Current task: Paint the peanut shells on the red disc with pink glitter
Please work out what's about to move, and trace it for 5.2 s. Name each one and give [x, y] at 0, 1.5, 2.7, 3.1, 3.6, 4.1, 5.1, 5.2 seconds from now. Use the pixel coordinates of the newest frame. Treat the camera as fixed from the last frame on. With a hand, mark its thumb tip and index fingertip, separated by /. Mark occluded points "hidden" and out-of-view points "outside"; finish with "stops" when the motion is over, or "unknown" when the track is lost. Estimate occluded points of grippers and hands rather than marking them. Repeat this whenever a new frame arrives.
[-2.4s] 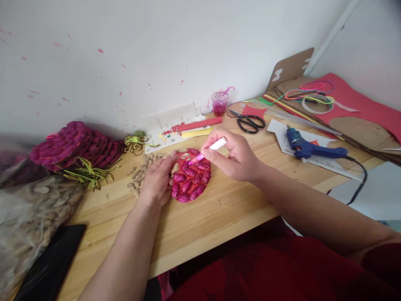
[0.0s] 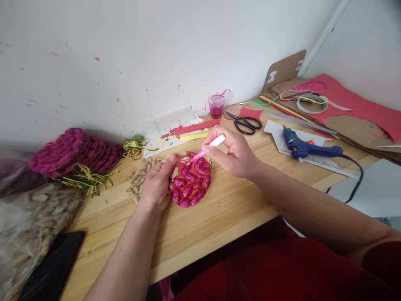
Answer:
red disc with peanut shells: [190, 180] [186, 166] [189, 168] [190, 171] [191, 172] [190, 171] [188, 166] [188, 166]
left hand: [180, 156]/[175, 168] [175, 156]/[174, 167] [171, 154]/[175, 156] [171, 154]/[172, 165] [172, 154]/[171, 165] [172, 154]/[173, 163] [176, 156]/[175, 170] [175, 157]/[175, 169]
right hand: [204, 148]/[208, 149] [205, 147]/[209, 149] [206, 143]/[210, 146] [206, 142]/[210, 145] [207, 141]/[211, 142] [206, 143]/[210, 145] [208, 140]/[211, 143] [208, 140]/[212, 142]

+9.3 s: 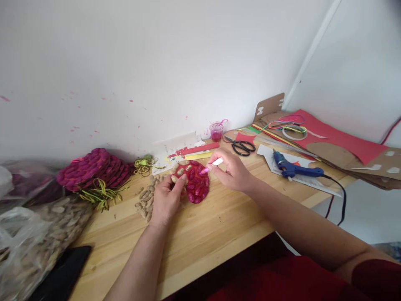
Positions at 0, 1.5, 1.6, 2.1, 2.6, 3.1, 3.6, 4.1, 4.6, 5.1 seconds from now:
white and pink glitter brush: [211, 166] [218, 122] [222, 117] [206, 152] [203, 164] [200, 169] [199, 174] stops
right hand: [208, 167]/[210, 168] [214, 124]/[218, 124] [218, 117]/[220, 119] [201, 150]/[205, 150] [200, 162]/[203, 164] [196, 170]/[197, 172] [196, 176]/[195, 177] [195, 178]/[195, 181] [194, 179]/[194, 179] [195, 177]/[195, 177]

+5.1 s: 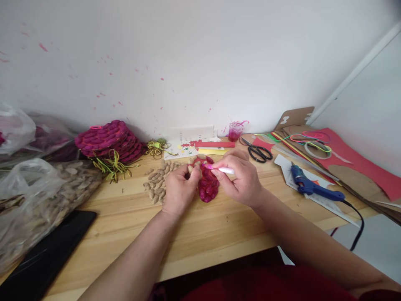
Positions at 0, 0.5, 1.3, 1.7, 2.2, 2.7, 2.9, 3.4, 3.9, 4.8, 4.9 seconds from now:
white and pink glitter brush: [219, 168] [225, 166] [222, 166] [223, 162] [225, 163] [227, 159] [225, 161] [228, 157] [226, 161] [228, 158] [230, 155]
left hand: [200, 165]/[193, 181] [201, 167]/[194, 182] [199, 161]/[192, 177] [198, 160]/[192, 173] [200, 162]/[195, 170] stops
right hand: [215, 170]/[215, 170] [221, 167]/[220, 166] [219, 167]/[218, 166] [221, 163]/[221, 164] [224, 161]/[223, 163] [225, 159]/[225, 162] [223, 162]/[224, 164] [225, 158]/[226, 161] [224, 160]/[224, 162] [227, 155]/[229, 158] [228, 154]/[230, 156]

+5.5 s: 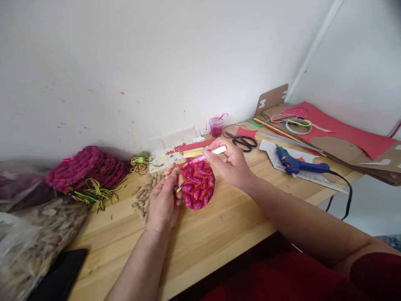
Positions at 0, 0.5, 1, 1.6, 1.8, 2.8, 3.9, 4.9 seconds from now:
red disc with peanut shells: [195, 184] [194, 182] [194, 182] [195, 181] [195, 181] [192, 176] [189, 175] [190, 178]
white and pink glitter brush: [209, 154] [206, 159] [207, 159] [207, 157] [207, 159] [210, 154] [211, 158] [206, 170]
left hand: [181, 170]/[179, 175] [180, 170]/[179, 178] [180, 169]/[178, 176] [179, 170]/[179, 175] [179, 170]/[179, 177] [182, 173]/[183, 186] [182, 177]/[181, 192] [182, 177]/[179, 192]
right hand: [206, 153]/[208, 153] [204, 156]/[207, 159] [204, 157]/[207, 159] [204, 157]/[208, 159] [204, 158]/[207, 161] [208, 150]/[211, 152] [208, 158]/[209, 160] [201, 169]/[203, 172]

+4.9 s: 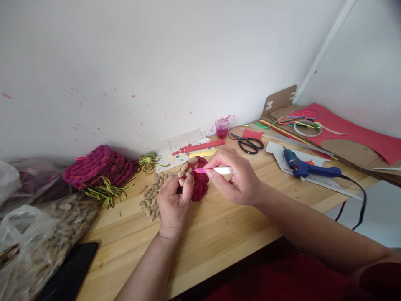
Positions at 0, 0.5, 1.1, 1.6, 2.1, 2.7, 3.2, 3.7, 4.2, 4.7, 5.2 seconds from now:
white and pink glitter brush: [213, 171] [213, 167] [214, 164] [215, 162] [216, 155] [214, 156] [214, 155] [214, 157] [210, 161] [212, 158] [215, 159]
left hand: [188, 177]/[186, 192] [188, 177]/[186, 192] [188, 177]/[185, 191] [187, 177]/[187, 191] [185, 175]/[184, 189] [185, 175]/[184, 188] [184, 174]/[185, 187] [183, 172]/[185, 180] [183, 171]/[186, 179] [185, 172]/[187, 183] [185, 173]/[185, 189]
right hand: [208, 169]/[209, 173] [210, 166]/[211, 169] [212, 164]/[213, 166] [213, 162]/[213, 165] [214, 154]/[216, 156] [213, 154]/[214, 155] [213, 154]/[215, 156] [212, 156]/[213, 157] [209, 158]/[211, 159] [209, 155]/[215, 159] [212, 153]/[217, 157]

